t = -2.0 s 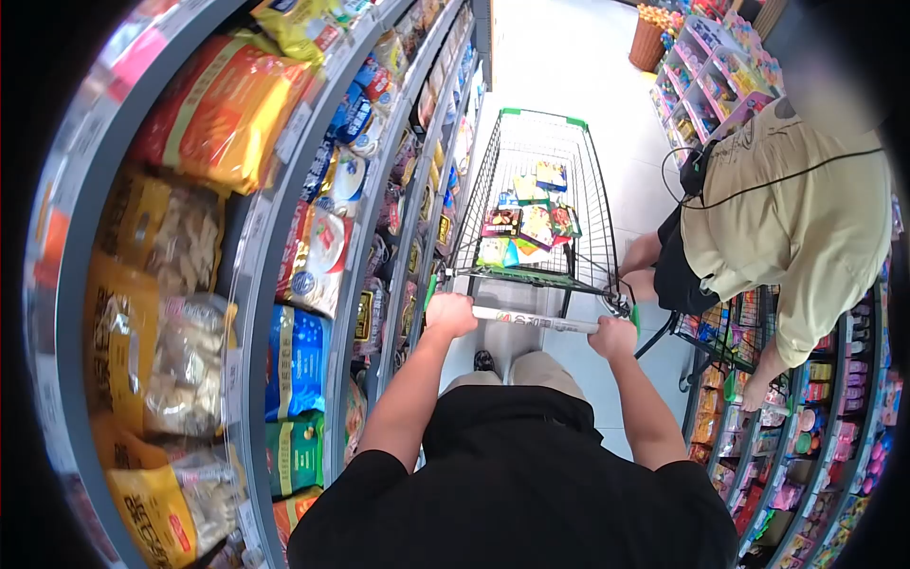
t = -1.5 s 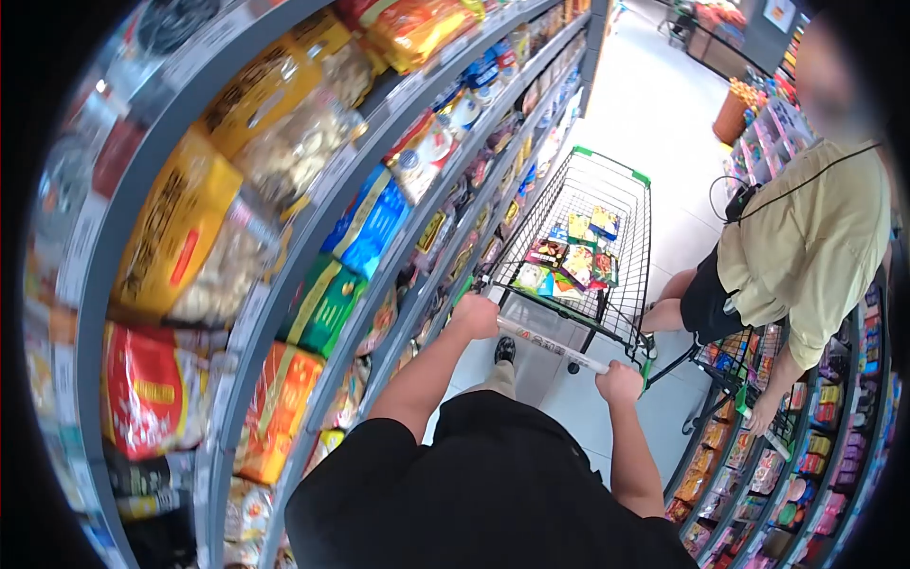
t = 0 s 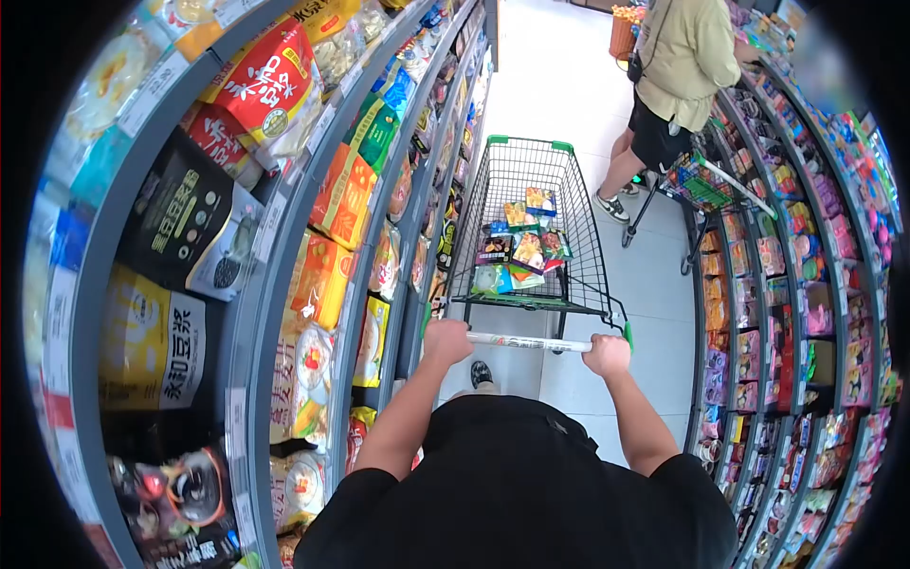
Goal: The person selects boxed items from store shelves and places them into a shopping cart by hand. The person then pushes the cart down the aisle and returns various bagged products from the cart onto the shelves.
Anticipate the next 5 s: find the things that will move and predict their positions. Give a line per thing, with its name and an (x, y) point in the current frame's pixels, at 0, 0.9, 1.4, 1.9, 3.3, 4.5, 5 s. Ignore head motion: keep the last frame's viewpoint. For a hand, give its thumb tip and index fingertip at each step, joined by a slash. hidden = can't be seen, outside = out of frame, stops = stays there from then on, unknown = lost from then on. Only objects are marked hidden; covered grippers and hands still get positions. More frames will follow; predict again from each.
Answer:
green-trimmed wire shopping cart: (528, 245) (540, 370) (539, 452) (525, 523) outside outside outside
green and red snack packet: (555, 246) (555, 246) (555, 246) (555, 246) outside hidden hidden
left hand: (465, 340)/(460, 337) (478, 517)/(475, 511) outside outside outside outside outside
right hand: (591, 351)/(596, 349) (597, 512)/(601, 507) outside outside (529, 568)/(530, 564) outside outside

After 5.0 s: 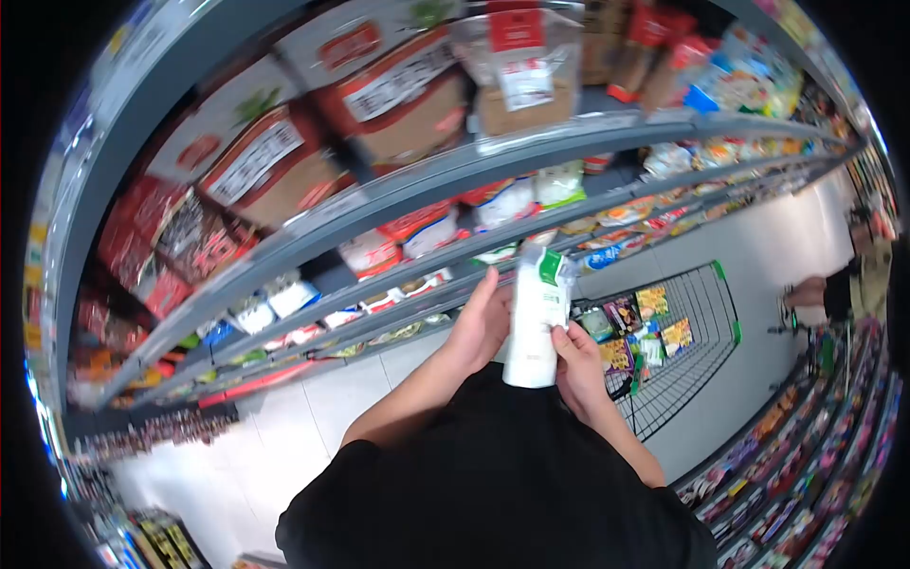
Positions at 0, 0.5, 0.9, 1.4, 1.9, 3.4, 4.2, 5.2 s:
green-trimmed wire shopping cart: (660, 341) (660, 341) (660, 341) (660, 341) (660, 341) (660, 341) (660, 341) (642, 350)
white sugar pouch with dark green label: (537, 317) (430, 324) (385, 333) (346, 377) (273, 452) (295, 295) (315, 260) (315, 260)
left hand: (502, 274)/(533, 280) (406, 303)/(414, 289) (346, 302)/(371, 299) (298, 370)/(313, 361) (236, 438)/(249, 429) (273, 315)/(273, 304) (335, 376)/(334, 373) (558, 374)/(558, 361)
right hand: (554, 329)/(542, 321) (483, 324)/(452, 329) (394, 371)/(395, 344) (370, 396)/(361, 392) (285, 479)/(284, 462) (293, 310)/(306, 294) (408, 389)/(413, 379) (651, 396)/(649, 394)

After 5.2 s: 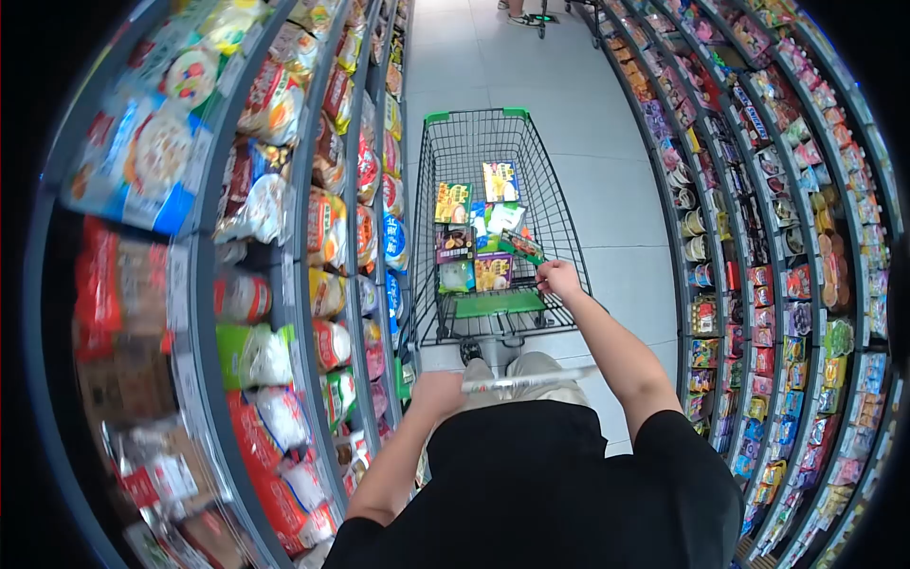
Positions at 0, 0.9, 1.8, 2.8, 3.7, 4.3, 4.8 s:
green-trimmed wire shopping cart: (491, 249) (485, 214) (482, 246) stops
white sugar pouch with lime green label: (505, 219) (503, 210) (425, 436) outside outside outside outside
left hand: (467, 393)/(455, 385) (468, 394)/(463, 380) (394, 410)/(397, 389) outside outside outside outside
right hand: (539, 269)/(537, 270) (505, 225)/(520, 228) (478, 419)/(459, 394) outside outside outside outside

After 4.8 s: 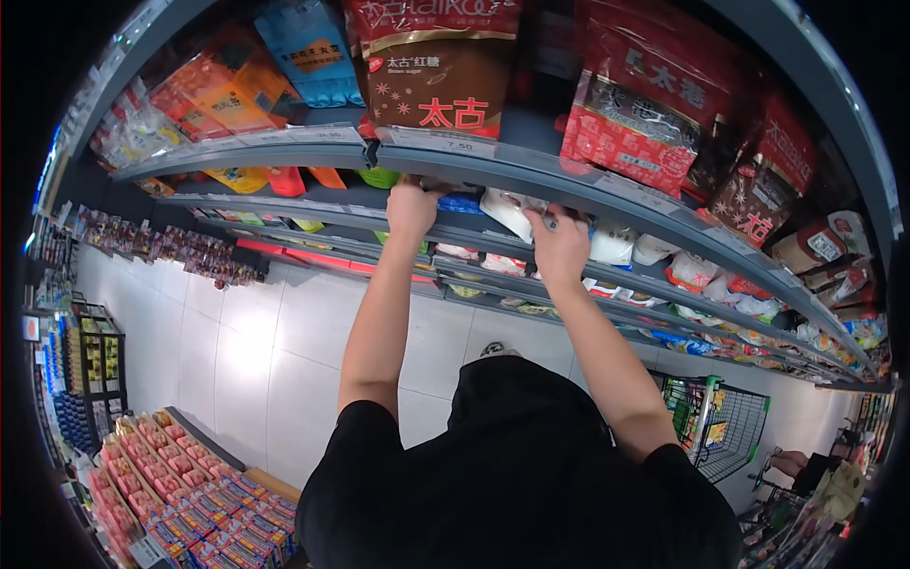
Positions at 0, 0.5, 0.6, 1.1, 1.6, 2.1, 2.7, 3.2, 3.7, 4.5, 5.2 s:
green-trimmed wire shopping cart: (715, 427) (715, 427) (715, 427) (715, 427) (715, 427) (715, 427) (715, 427) (715, 427) (709, 433) (670, 439) (592, 434)
clear sugar bag with blue bottom: (452, 201) (450, 202) (434, 194) (426, 194) (418, 194) (415, 195) (415, 192) hidden hidden hidden (435, 188)
left hand: (447, 188)/(424, 168) (458, 192)/(440, 178) (474, 199)/(459, 187) (496, 203)/(494, 182) (490, 200)/(483, 179) (486, 214)/(476, 185) (470, 188)/(466, 189) (469, 194)/(456, 189) (699, 433)/(719, 425) (638, 431)/(640, 419) (509, 416)/(511, 410)
right hand: (525, 214)/(548, 211) (528, 200)/(538, 199) (525, 205)/(535, 201) (531, 200)/(537, 222) (538, 213)/(536, 210) (546, 199)/(552, 182) (551, 231)/(559, 241) (642, 378)/(639, 388) (673, 500)/(680, 504) (606, 516)/(604, 517) (476, 511)/(478, 515)

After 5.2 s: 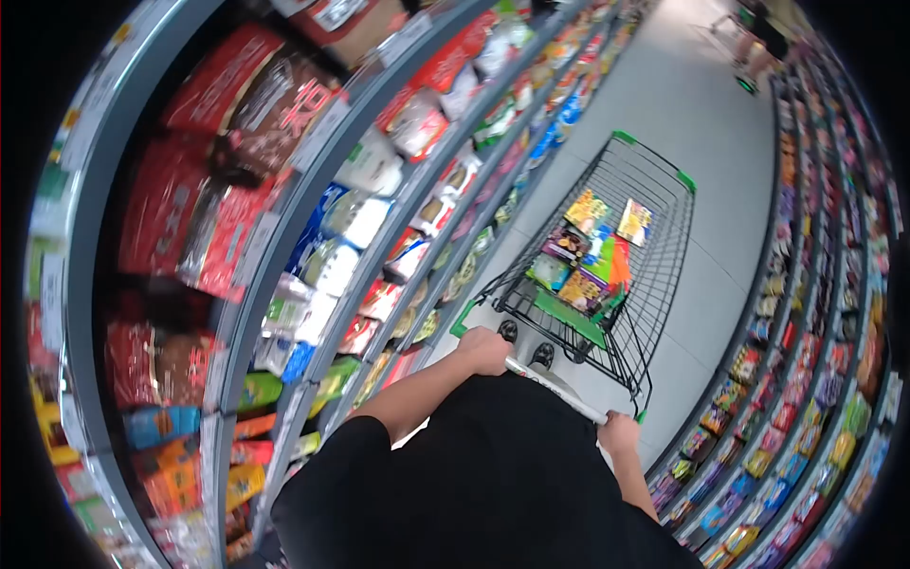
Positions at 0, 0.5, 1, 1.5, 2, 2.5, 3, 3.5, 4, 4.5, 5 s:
green-trimmed wire shopping cart: (590, 267) (587, 289) (580, 295) (572, 303) stops
blue and white sugar bag: (597, 245) (597, 245) (597, 245) (591, 303) (371, 416) (373, 432) (402, 464) (362, 453) (310, 454) (304, 445) (317, 425)
orange packet: (620, 262) (612, 271) (602, 295) stops
lime green packet: (604, 259) (604, 259) (593, 271) (586, 281) (580, 291) stops
left hand: (498, 364)/(497, 358) (484, 409)/(481, 396) (471, 412)/(473, 408) (486, 416)/(488, 377) (338, 428)/(351, 413) (372, 499)/(357, 473) (442, 529)/(422, 514) (395, 528)/(369, 515) (334, 523)/(306, 512) (334, 509)/(307, 499) (345, 493)/(317, 480)
right hand: (601, 425)/(607, 424) (607, 276)/(604, 282) (571, 283)/(579, 290) (601, 323)/(610, 323) (368, 441)/(366, 416) (382, 449)/(369, 430) (431, 462)/(375, 469) (373, 458)/(330, 459) (310, 461)/(277, 461) (306, 443)/(269, 448) (324, 414)/(283, 425)

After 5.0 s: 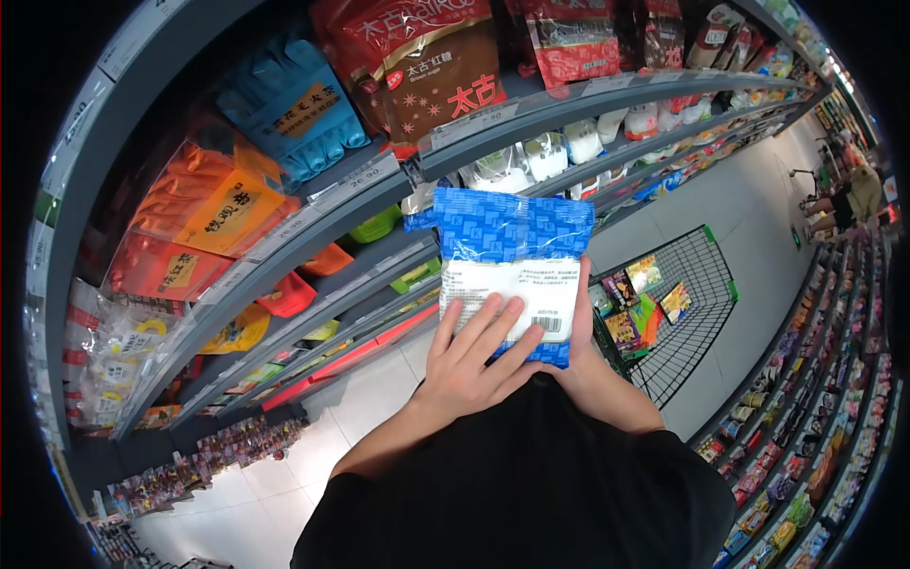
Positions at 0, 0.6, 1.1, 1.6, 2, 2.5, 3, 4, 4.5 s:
blue and white sugar bag: (512, 275) (545, 273) (554, 285) (565, 289) (564, 286) (565, 280) (466, 273) (443, 210) (447, 208)
left hand: (532, 366)/(535, 328) (483, 344)/(483, 347) (489, 354)/(489, 359) (492, 359)/(496, 364) (490, 352)/(495, 352) (496, 341)/(471, 298) (443, 263)/(461, 259) (395, 190)/(390, 185) (396, 223)/(392, 216)

